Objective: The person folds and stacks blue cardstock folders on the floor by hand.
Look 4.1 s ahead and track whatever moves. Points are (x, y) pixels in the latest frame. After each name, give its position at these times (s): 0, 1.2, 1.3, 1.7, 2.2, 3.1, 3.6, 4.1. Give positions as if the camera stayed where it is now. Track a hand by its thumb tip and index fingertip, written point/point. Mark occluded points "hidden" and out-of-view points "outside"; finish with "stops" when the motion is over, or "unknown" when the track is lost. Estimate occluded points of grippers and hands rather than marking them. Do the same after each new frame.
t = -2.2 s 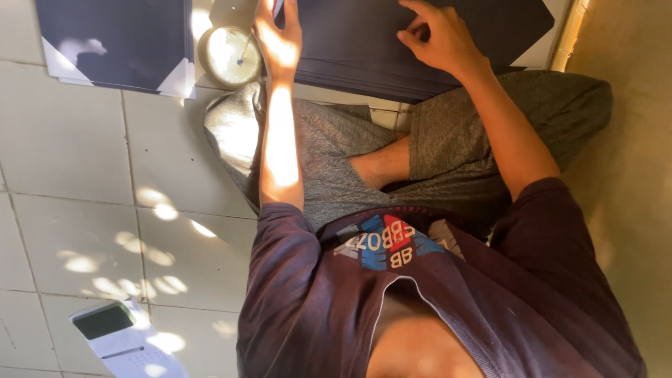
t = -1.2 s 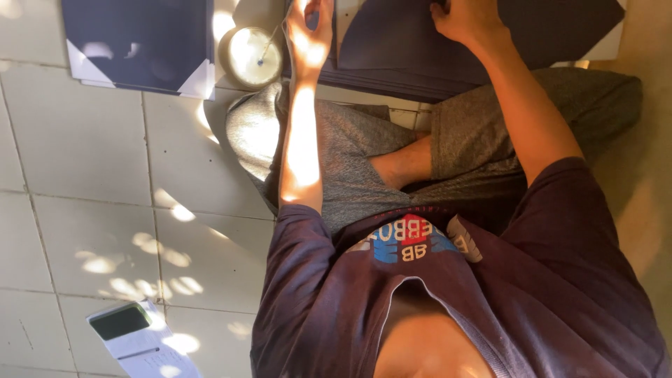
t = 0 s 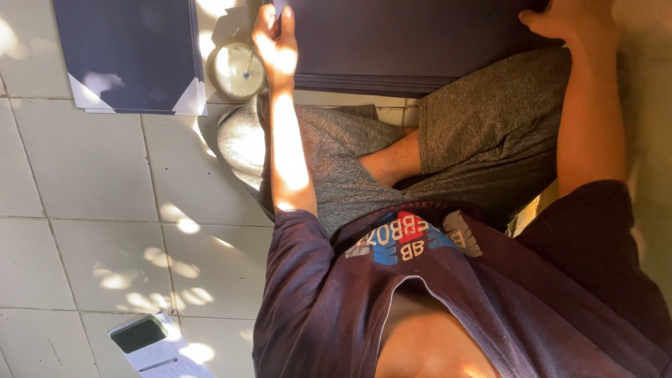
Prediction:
navy POLO cardstock folder: (420, 29) outside outside outside outside (371, 11) (392, 22) (424, 41)
left hand: (284, 8)/(279, 31) (379, 85)/(381, 44) (379, 79)/(382, 46) (374, 67)/(377, 50) (368, 52)/(379, 38) (299, 31)/(290, 24) (285, 5)/outside (287, 25)/outside
right hand: (520, 16)/outside (428, 81)/(417, 34) (427, 86)/(414, 32) (433, 89)/(413, 33) (467, 28)/(443, 24) (393, 36)/(394, 6) outside outside

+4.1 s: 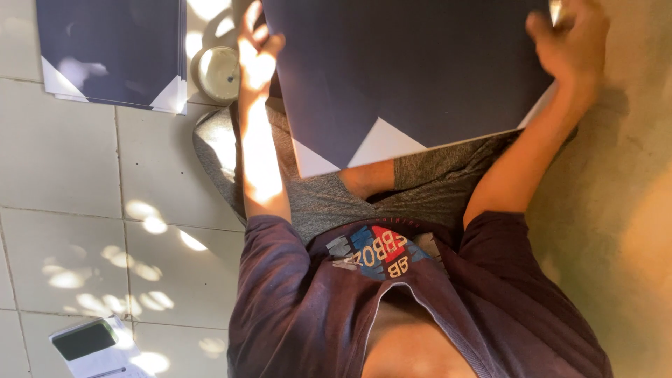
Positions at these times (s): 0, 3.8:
navy POLO cardstock folder: (410, 68) (414, 38)
right hand: (530, 21)/(564, 24) (391, 115)/(390, 82)

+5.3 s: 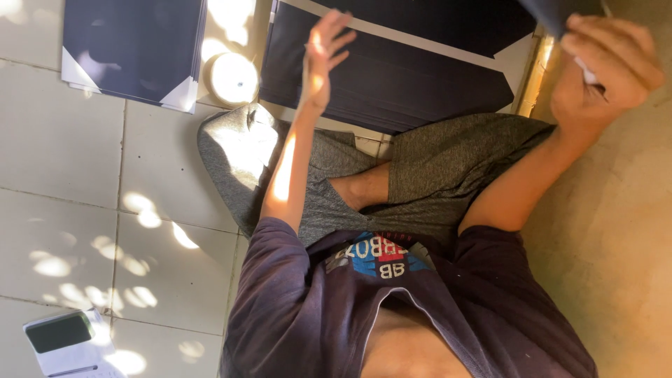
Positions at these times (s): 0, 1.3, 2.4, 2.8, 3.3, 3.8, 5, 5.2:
navy POLO cardstock folder: (562, 13) (414, 44) (424, 38) (421, 44) (431, 43) (443, 44) (423, 33) (423, 22)
left hand: (309, 51)/(337, 14) (314, 51)/(299, 28) (289, 27)/(283, 20) (298, 28)/(291, 45) (277, 31)/(267, 12) (288, 41)/(286, 24) (275, 36)/(257, 16) (274, 31)/(251, 6)
right hand: (582, 41)/(563, 36) (523, 38)/(547, 42) (544, 34)/(543, 22) (532, 45)/(542, 49) (581, 19)/(575, 11) (613, 26)/(597, 23) (550, 74)/(571, 61) (550, 59)/(581, 40)

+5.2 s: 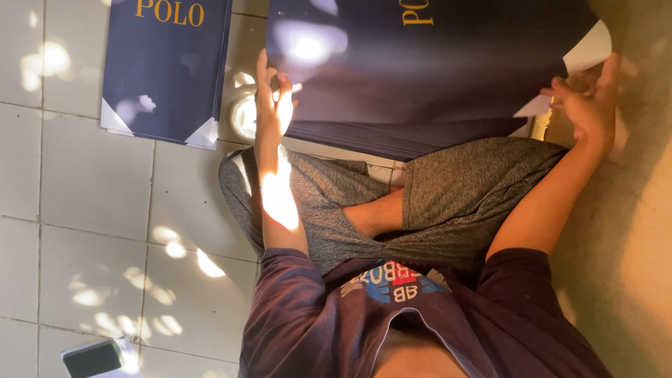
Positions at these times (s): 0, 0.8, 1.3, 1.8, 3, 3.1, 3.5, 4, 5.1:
navy POLO cardstock folder: (425, 55) (429, 39) (427, 49) (425, 49) (422, 55) (420, 56) (421, 54) (418, 50) (412, 39)
left hand: (283, 74)/(262, 52) (296, 60)/(288, 68) (362, 88)/(352, 78) (383, 104)/(389, 90) (375, 104)/(387, 96) (373, 112)/(387, 96) (337, 107)/(349, 96) (310, 106)/(325, 93) (296, 89)/(308, 71)
right hand: (559, 79)/(590, 60) (571, 44)/(565, 51) (473, 86)/(481, 60) (416, 108)/(413, 90) (423, 110)/(406, 102) (423, 112)/(406, 102) (459, 115)/(438, 105) (448, 114)/(424, 104) (326, 104)/(299, 89)

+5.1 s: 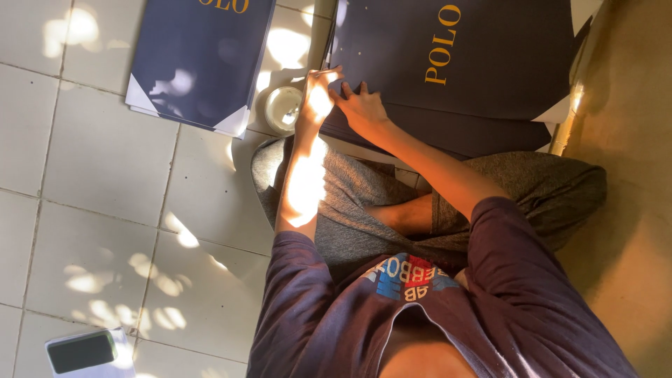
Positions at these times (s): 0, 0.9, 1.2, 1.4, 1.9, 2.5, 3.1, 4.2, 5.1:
navy POLO cardstock folder: (449, 55) (452, 61) (450, 60) (444, 57) (407, 42) (403, 41) (401, 34) (457, 31) (407, 54)
left hand: (328, 89)/(342, 74) (335, 103)/(340, 80) (382, 111)/(386, 91) (394, 116)/(394, 91) (362, 86)/(352, 79) (359, 87)/(349, 76) (386, 124)/(380, 110) (327, 77)/(354, 59) (366, 106)/(344, 91)
right hand: (356, 108)/(332, 90) (511, 141)/(487, 122) (500, 138)/(486, 119) (475, 133)/(455, 114) (431, 119)/(411, 102) (508, 137)/(503, 132) (486, 109)/(508, 103) (499, 97)/(504, 99) (501, 93)/(498, 92)

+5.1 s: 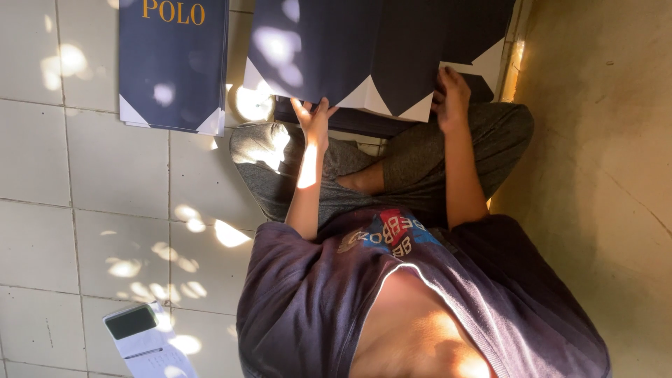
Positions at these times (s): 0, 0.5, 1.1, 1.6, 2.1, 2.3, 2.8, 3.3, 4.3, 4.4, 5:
navy POLO cardstock folder: (352, 44) (351, 59) (383, 68) (363, 61) (349, 43) (350, 39) (347, 41) (348, 55) (348, 65) (342, 64) (349, 83)
left hand: (322, 98)/(302, 86) (280, 109)/(274, 101) (304, 70)/(295, 62) (277, 51)/(271, 38) (295, 43)/(275, 20) (291, 42)/(273, 13) (291, 40)/(271, 5) (378, 107)/(382, 89) (351, 107)/(349, 90) (357, 123)/(333, 89) (318, 109)/(300, 109)
right hand: (441, 68)/(445, 65) (435, 43)/(431, 43) (466, 36)/(459, 30) (428, 29)/(445, 12) (354, 36)/(359, 12) (300, 57)/(296, 37) (383, 48)/(374, 32) (425, 76)/(402, 68) (405, 64)/(404, 56) (400, 62)/(399, 56) (371, 86)/(372, 80)

